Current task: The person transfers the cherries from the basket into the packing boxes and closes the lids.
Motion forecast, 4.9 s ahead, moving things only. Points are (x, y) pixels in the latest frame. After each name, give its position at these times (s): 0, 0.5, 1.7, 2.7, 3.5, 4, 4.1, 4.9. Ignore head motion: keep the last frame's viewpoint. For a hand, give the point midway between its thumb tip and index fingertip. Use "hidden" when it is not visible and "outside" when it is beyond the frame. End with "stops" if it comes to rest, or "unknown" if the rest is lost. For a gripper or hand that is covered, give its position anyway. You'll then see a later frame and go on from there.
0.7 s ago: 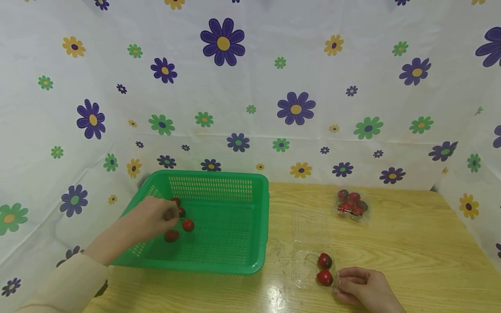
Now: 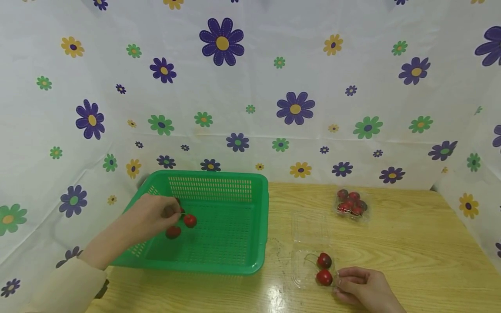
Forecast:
pair of red cherries: (182, 226) (184, 225) (196, 224) (199, 227) (208, 231) (216, 231) (218, 232) (230, 235)
left hand: (176, 213) (178, 213) (189, 213) (192, 215) (200, 220) (207, 221) (209, 222) (220, 225)

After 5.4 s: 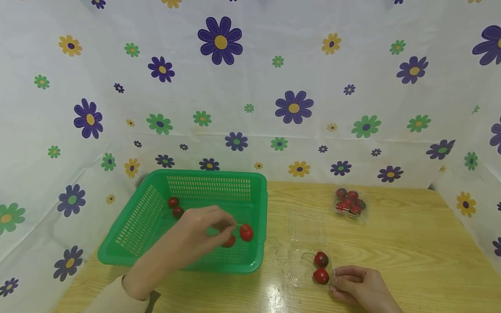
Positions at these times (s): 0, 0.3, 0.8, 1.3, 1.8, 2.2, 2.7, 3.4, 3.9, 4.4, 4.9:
pair of red cherries: (238, 236) (241, 237) (249, 239) (256, 242) (263, 244) (271, 247) (279, 251) (294, 257) (304, 265) (309, 268) (310, 276)
left hand: (227, 226) (231, 226) (238, 229) (245, 231) (253, 233) (260, 236) (267, 239) (282, 243) (292, 250) (296, 254) (301, 257)

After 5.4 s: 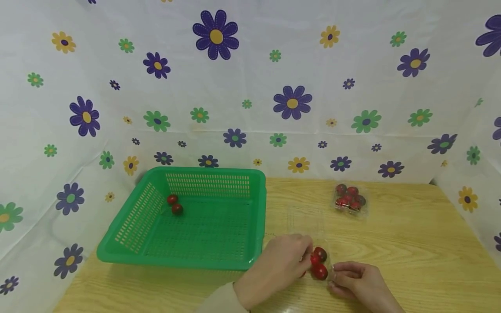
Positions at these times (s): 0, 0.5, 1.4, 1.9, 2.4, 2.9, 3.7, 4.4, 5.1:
left hand: (297, 249) (288, 247) (292, 250) (298, 259) (300, 260) (305, 258) (255, 231) (229, 221) (207, 218)

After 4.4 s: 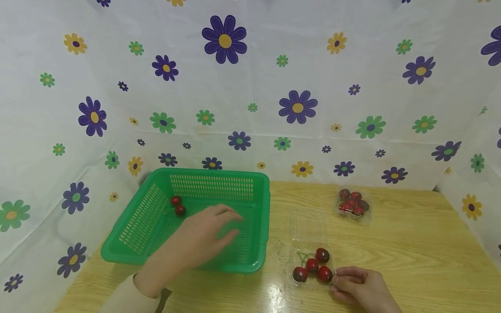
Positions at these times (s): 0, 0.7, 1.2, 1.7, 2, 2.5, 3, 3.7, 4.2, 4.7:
left hand: (233, 223) (211, 220) (204, 216) (190, 197) (185, 193) (184, 201) (181, 210) (178, 210) (173, 221) (172, 224)

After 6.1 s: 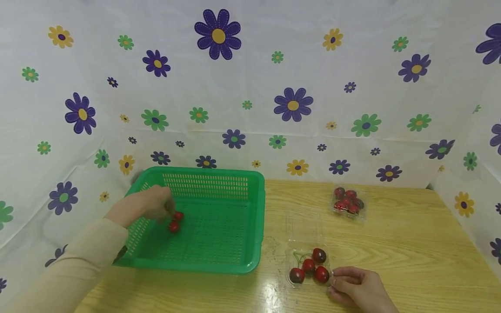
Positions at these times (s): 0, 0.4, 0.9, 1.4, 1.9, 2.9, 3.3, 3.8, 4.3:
pair of red cherries: (176, 222) (174, 225) (175, 222) (179, 218) (188, 215) (194, 217) (203, 218) (212, 218) (226, 230)
left hand: (168, 214) (167, 216) (167, 212) (170, 213) (175, 209) (183, 212) (190, 211) (198, 215) (212, 225)

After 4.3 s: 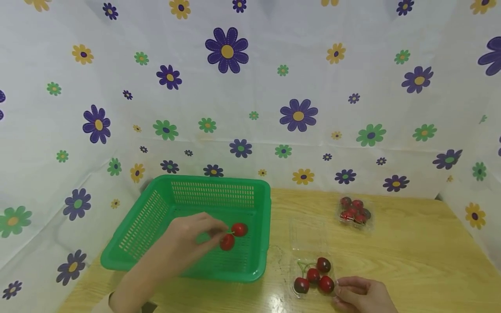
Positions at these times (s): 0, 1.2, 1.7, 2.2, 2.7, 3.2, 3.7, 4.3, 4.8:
pair of red cherries: (233, 236) (289, 254) (296, 257) (303, 260) (309, 261) (308, 261) (308, 260) (306, 263) (316, 263)
clear plastic clamshell box: (311, 258) (311, 258) (311, 258) (311, 258) (311, 258) (311, 258) (311, 258) (311, 258) (323, 257)
left hand: (219, 231) (274, 247) (281, 248) (287, 257) (299, 269) (304, 276) (308, 282) (303, 279) (293, 277)
right hand: (323, 280) (324, 280) (325, 280) (324, 280) (324, 280) (324, 280) (324, 280) (324, 280) (333, 278)

